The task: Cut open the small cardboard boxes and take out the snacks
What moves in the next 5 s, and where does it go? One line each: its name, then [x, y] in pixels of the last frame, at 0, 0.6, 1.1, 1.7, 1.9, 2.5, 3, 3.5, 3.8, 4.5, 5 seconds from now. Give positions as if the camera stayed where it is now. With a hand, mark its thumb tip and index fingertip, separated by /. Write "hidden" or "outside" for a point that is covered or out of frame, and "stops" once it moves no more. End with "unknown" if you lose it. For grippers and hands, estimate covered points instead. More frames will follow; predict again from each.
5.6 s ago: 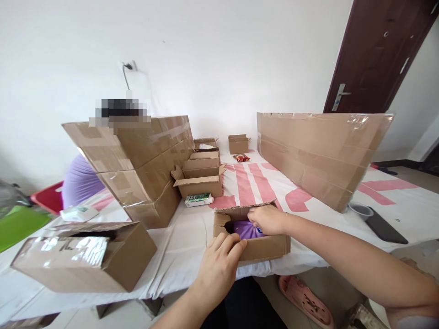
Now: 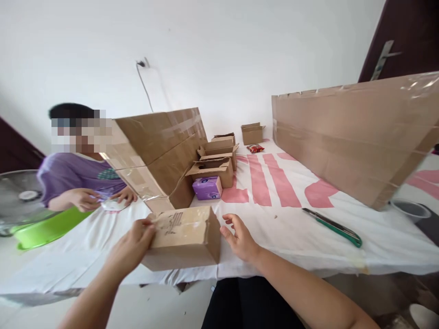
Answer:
small taped cardboard box: [182, 238] [244, 231] [243, 236] [243, 233] [243, 233] [244, 233] [243, 234] [238, 241] [238, 240] [237, 238] [240, 238]
green utility knife: [334, 228] [323, 221] [227, 206] [279, 208] [294, 205] [306, 227] [306, 238] stops
left hand: [161, 224]/[160, 226] [210, 225]/[211, 215] [210, 226]/[209, 211] [209, 225]/[209, 212] [209, 225]/[209, 211] [205, 227]/[206, 217] [205, 228]/[210, 217] [189, 229]/[207, 219] [204, 217]/[203, 208] [205, 216]/[205, 221] [213, 242]/[218, 242]
right hand: [222, 228]/[223, 219] [332, 225]/[329, 218] [244, 200]/[232, 200] [295, 199]/[277, 205] [317, 198]/[299, 198] [314, 228]/[306, 222] [277, 225]/[272, 215] [272, 273]/[274, 267] [267, 262]/[273, 266] [248, 256]/[245, 232] [247, 263]/[243, 230]

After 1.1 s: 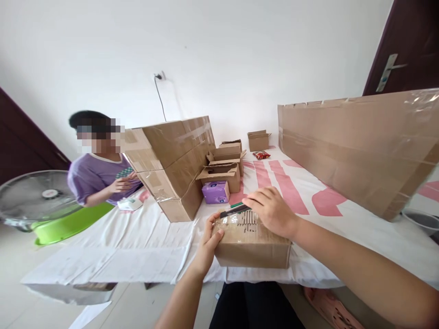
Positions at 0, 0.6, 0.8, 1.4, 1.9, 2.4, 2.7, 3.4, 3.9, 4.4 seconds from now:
green utility knife: [240, 208] [289, 211] [303, 209] [314, 233] stops
left hand: [221, 228]/[219, 214] [220, 227]/[219, 215] [220, 227]/[219, 214] [216, 229]/[216, 220] [216, 229]/[220, 220] [201, 230]/[218, 222] [216, 219]/[215, 211] [216, 218]/[216, 223] [226, 243]/[230, 243] [243, 263]/[248, 245]
right hand: [254, 204]/[242, 203] [303, 205]/[285, 210] [325, 204]/[307, 204] [322, 235]/[314, 229] [286, 229]/[280, 220] [283, 273]/[284, 269] [276, 265]/[282, 268] [257, 259]/[254, 236] [258, 263]/[254, 231] [329, 250]/[320, 251]

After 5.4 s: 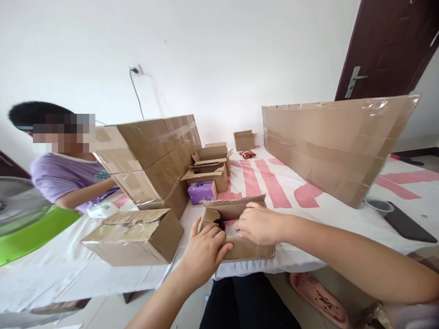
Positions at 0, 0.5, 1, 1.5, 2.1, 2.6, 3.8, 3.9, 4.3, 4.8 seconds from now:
small taped cardboard box: [237, 230] [237, 230] [238, 230] [235, 236] [224, 238] [194, 246] [194, 246] [194, 246] [194, 246] [200, 198]
pink wet wipes pack: [232, 228] [232, 228] [237, 228] [234, 231] [221, 192] [227, 184] [212, 183] [215, 181] [254, 247] [216, 230]
left hand: [230, 242]/[222, 249] [219, 245]/[205, 222] [218, 252]/[207, 240] [211, 244]/[207, 245] [201, 234]/[195, 235] [208, 183]/[205, 172] [207, 180]/[208, 173] [209, 183]/[206, 170] [249, 278]/[241, 226] [208, 239]/[200, 222]
right hand: [240, 235]/[243, 234] [267, 222]/[265, 222] [251, 231]/[243, 231] [248, 237]/[239, 224] [232, 205]/[233, 177] [244, 198]/[234, 173] [216, 189]/[222, 174] [219, 190]/[224, 175] [267, 268]/[263, 225] [225, 241]/[229, 212]

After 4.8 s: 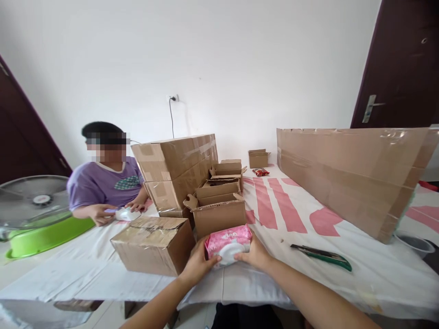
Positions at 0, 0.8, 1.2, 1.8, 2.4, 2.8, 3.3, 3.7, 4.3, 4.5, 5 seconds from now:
small taped cardboard box: [218, 210] [218, 202] [221, 193] [223, 189] stops
green utility knife: [322, 257] [322, 257] [322, 257] [322, 257] [322, 257] [322, 257] [322, 257] [313, 244] [244, 234] [262, 237] [297, 234]
pink wet wipes pack: [228, 246] [215, 232] [220, 216] [220, 209] stops
small taped cardboard box: [154, 244] [154, 244] [154, 244] [154, 244] [157, 244] [175, 253] [236, 266] [252, 264] [246, 268] [248, 268] [251, 265]
left hand: [219, 254]/[212, 235] [209, 244]/[212, 231] [216, 225]/[218, 213] [220, 225]/[218, 209] [138, 218]/[129, 218] [160, 230]/[148, 238] [205, 244]/[207, 225] [217, 247]/[220, 228] [214, 249]/[218, 230] [215, 249]/[219, 230] [216, 248]/[215, 231]
right hand: [235, 259]/[242, 228] [233, 267]/[231, 239] [233, 266]/[230, 247] [236, 260]/[232, 249] [235, 263]/[231, 253] [234, 253]/[233, 246] [291, 243]/[289, 234] [314, 245]/[311, 238] [242, 236]/[235, 236] [256, 239]/[249, 239] [294, 236]/[278, 237]

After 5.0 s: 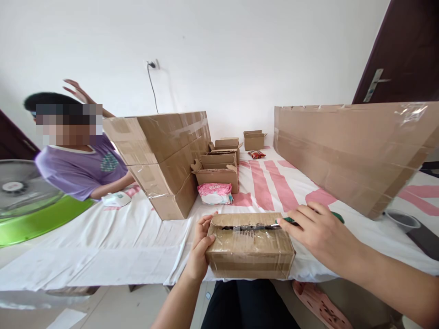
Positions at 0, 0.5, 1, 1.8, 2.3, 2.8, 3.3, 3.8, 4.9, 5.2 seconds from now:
green utility knife: [302, 220] [300, 207] [311, 233] stops
left hand: [214, 234]/[212, 217] [213, 234]/[215, 219] [213, 234]/[216, 220] [213, 235]/[217, 219] [213, 235]/[218, 220] [213, 232]/[215, 219] [214, 230]/[216, 215] [206, 244]/[208, 230] [227, 261]/[231, 265] [228, 262]/[232, 267]
right hand: [298, 221]/[281, 222] [305, 212]/[294, 201] [291, 214]/[284, 210] [241, 227]/[242, 234] [247, 228]/[247, 234] [316, 223]/[314, 225] [362, 284]/[356, 275] [327, 240]/[323, 239] [282, 236]/[281, 237] [272, 241]/[270, 225]

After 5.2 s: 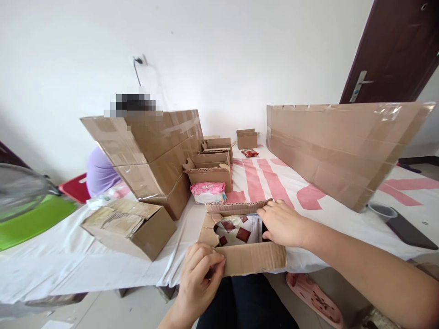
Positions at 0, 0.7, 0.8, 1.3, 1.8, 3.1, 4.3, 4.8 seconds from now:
small taped cardboard box: [244, 239] [244, 238] [245, 237] [245, 226] [240, 226] [209, 217] [201, 200] [200, 199]
white and brown snack pouch: [238, 229] [238, 234] [238, 234] [242, 216] [244, 192] [235, 160] [218, 222] [202, 223]
left hand: [220, 258]/[224, 263] [220, 259]/[224, 263] [222, 258]/[225, 256] [228, 247]/[233, 242] [214, 236]/[212, 241] [220, 162]/[215, 162] [201, 222]/[198, 220] [206, 234]/[202, 226]
right hand: [264, 236]/[262, 221] [259, 239]/[259, 231] [257, 236]/[260, 233] [258, 194]/[256, 197] [271, 175]/[266, 180] [239, 170]/[240, 161] [225, 236]/[227, 216] [224, 243]/[223, 218]

